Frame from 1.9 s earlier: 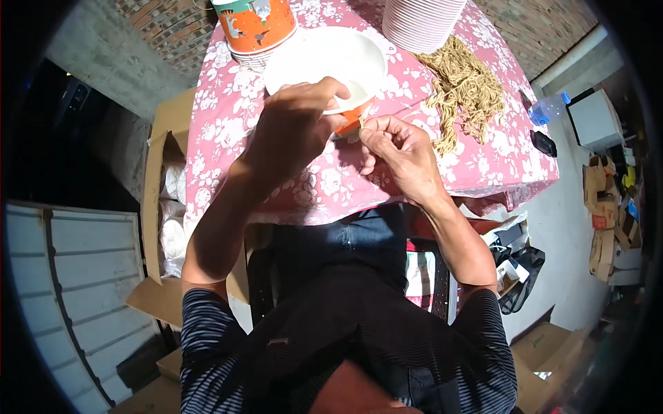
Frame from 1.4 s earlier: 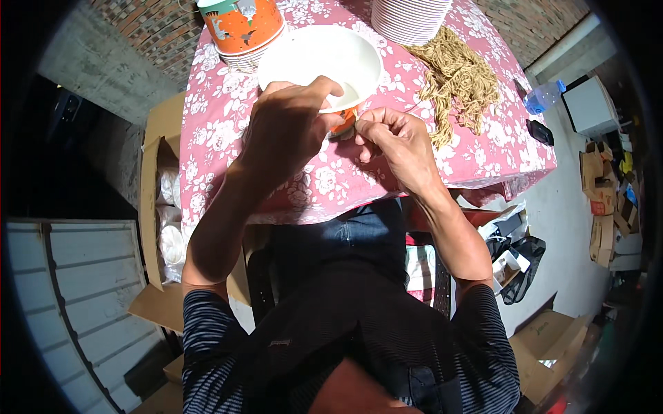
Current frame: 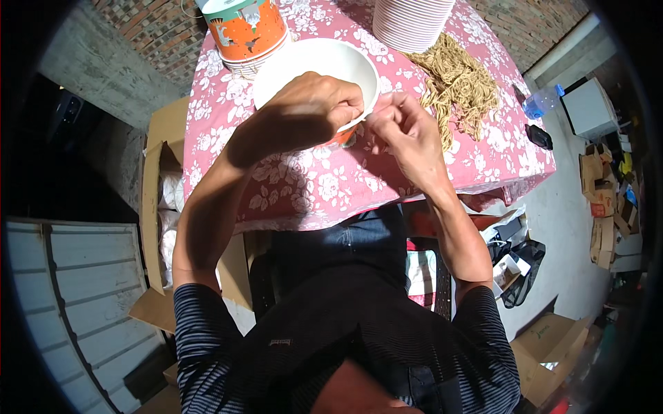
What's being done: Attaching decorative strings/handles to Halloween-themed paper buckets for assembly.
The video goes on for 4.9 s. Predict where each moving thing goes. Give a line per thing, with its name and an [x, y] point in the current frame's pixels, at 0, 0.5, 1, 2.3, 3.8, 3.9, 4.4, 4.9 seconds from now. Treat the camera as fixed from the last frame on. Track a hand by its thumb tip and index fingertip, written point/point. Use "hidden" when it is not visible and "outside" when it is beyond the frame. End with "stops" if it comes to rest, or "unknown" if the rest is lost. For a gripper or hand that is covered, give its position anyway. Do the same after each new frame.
orange Halloween paper bucket: [320, 88] [327, 99] [315, 95] [343, 98] [328, 95] [326, 95] [332, 101] [332, 105]
tan twine string: [368, 114] [348, 93] [363, 89] [400, 112] [390, 121] [394, 121] [391, 124] [400, 124]
left hand: [354, 109]/[348, 114] [338, 79]/[341, 88] [365, 89]/[362, 90] [398, 109]/[396, 108] [387, 117]/[379, 114] [394, 114]/[386, 113] [391, 116]/[387, 123] [389, 141]/[392, 120]
right hand: [373, 114]/[369, 114] [355, 110]/[353, 110] [362, 103]/[360, 106] [397, 128]/[402, 123] [397, 128]/[397, 128] [400, 127]/[401, 123] [394, 134]/[397, 125] [409, 117]/[407, 124]

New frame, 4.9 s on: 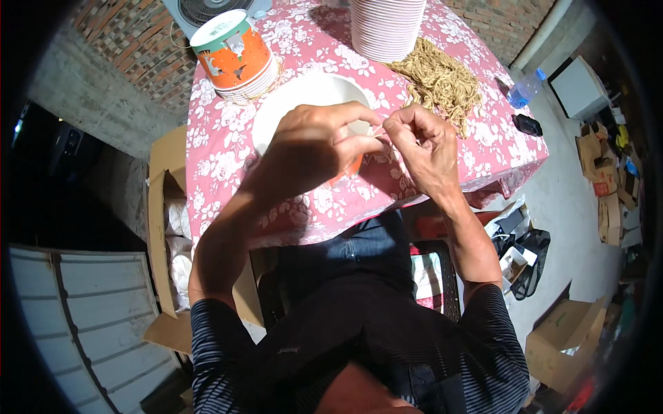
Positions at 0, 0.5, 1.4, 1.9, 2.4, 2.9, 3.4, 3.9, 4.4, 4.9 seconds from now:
orange Halloween paper bucket: [316, 122] [286, 126] [337, 125] [337, 116] [350, 100] [325, 118] [331, 113] [331, 114] [332, 112] [326, 115]
tan twine string: [381, 132] [380, 144] [417, 148] [430, 55] [462, 63] [423, 66] [387, 139] [365, 160] [359, 157] [355, 153]
left hand: [372, 150]/[373, 130] [361, 153]/[356, 140] [330, 133]/[334, 121] [271, 114]/[287, 114] [361, 153]/[373, 134] [290, 166]/[301, 142] [342, 158]/[347, 135] [341, 157]/[348, 131] [345, 156]/[348, 132] [358, 141]/[360, 132]
right hand: [389, 125]/[389, 132] [392, 124]/[386, 134] [460, 87]/[445, 96] [494, 61]/[490, 30] [527, 62]/[521, 45] [515, 59]/[505, 47] [393, 150]/[383, 156] [374, 160]/[370, 166] [370, 154]/[368, 162] [367, 151]/[365, 158]

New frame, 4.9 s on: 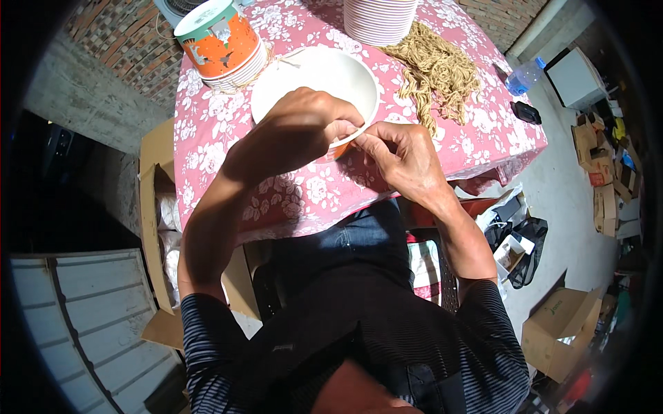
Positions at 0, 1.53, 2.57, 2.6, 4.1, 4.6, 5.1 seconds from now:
orange Halloween paper bucket: [317, 100] [306, 96] [355, 80] [364, 81] [369, 112] [353, 107] [340, 101]
tan twine string: [349, 140] [343, 110] [383, 64] [384, 63] [375, 101] [374, 99] [366, 112]
left hand: [352, 128]/[354, 118] [339, 98]/[338, 101] [354, 113]/[350, 114] [355, 112]/[352, 112] [369, 131]/[360, 142] [372, 112]/[366, 119] [346, 124]/[346, 114]
right hand: [362, 138]/[360, 145] [351, 128]/[350, 116] [423, 39]/[411, 29] [419, 35]/[407, 24] [406, 63]/[396, 63] [369, 130]/[371, 117] [372, 127]/[368, 125]

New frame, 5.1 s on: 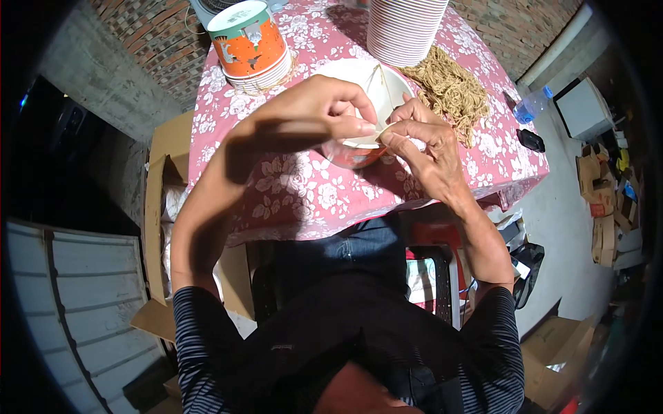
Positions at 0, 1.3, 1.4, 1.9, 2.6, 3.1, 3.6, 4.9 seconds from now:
orange Halloween paper bucket: [360, 114] [363, 122] [363, 124] [362, 127] [360, 127] [365, 127] [369, 130] [372, 131]
tan twine string: [383, 126] [364, 132] [365, 133] [366, 136] [364, 142] [374, 138] [378, 140] [391, 149]
left hand: [364, 135]/[364, 127] [366, 132]/[363, 124] [367, 133]/[362, 124] [364, 136]/[361, 122] [352, 137]/[352, 136] [367, 134]/[367, 139] [370, 137]/[371, 128] [368, 151]/[383, 141]
right hand: [387, 141]/[384, 139] [377, 135]/[375, 136] [377, 135]/[375, 140] [377, 140]/[374, 148] [380, 145]/[378, 142] [387, 150]/[387, 147] [396, 140]/[397, 142] [412, 132]/[404, 140]

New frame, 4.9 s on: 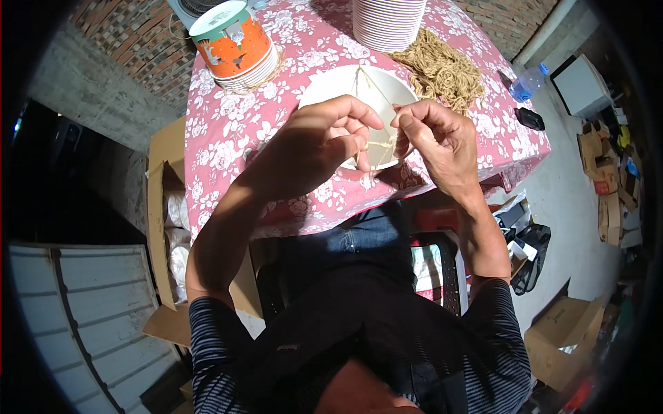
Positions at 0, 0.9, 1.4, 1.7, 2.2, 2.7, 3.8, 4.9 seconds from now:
orange Halloween paper bucket: [359, 120] [357, 115] [342, 115] [376, 123] [342, 121] [326, 120] [225, 37] [233, 36]
tan twine string: [385, 137] [389, 131] [388, 139] [393, 134] [392, 106] [367, 95] [273, 75] hidden
left hand: [357, 141]/[372, 129] [358, 142]/[374, 133] [379, 154]/[373, 146] [357, 160]/[354, 156] [325, 148]/[326, 143] [293, 125]/[295, 105] [218, 20]/[221, 16] outside
right hand: [402, 118]/[394, 126] [401, 141]/[408, 137] [392, 141]/[402, 134] [416, 101]/[424, 103] [435, 68]/[434, 75] [417, 92]/[419, 83] [262, 5]/[272, 28] outside

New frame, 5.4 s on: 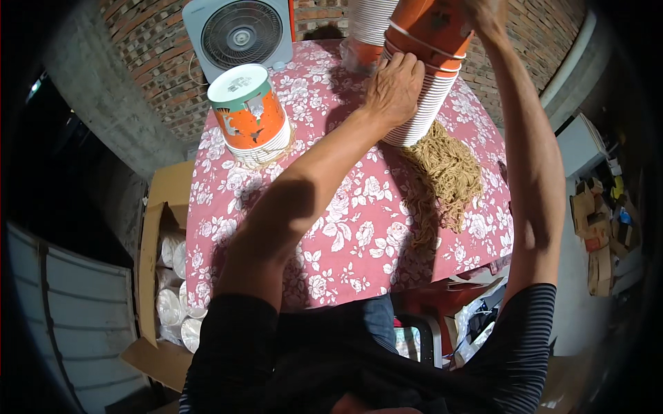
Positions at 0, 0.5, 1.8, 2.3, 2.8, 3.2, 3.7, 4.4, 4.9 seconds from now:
orange Halloween paper bucket: [433, 23] hidden [315, 195] stops
tan twine string: hidden hidden hidden hidden [464, 195] [463, 229] [429, 226] [386, 261] [347, 276]
left hand: [406, 82]/[410, 76] [439, 74]/[390, 28] [374, 258]/[375, 246] [382, 255]/[390, 246] [434, 241]/[434, 220] [456, 239]/[458, 227] [381, 268]/[379, 273] [359, 276]/[356, 282] [333, 281]/[330, 270]

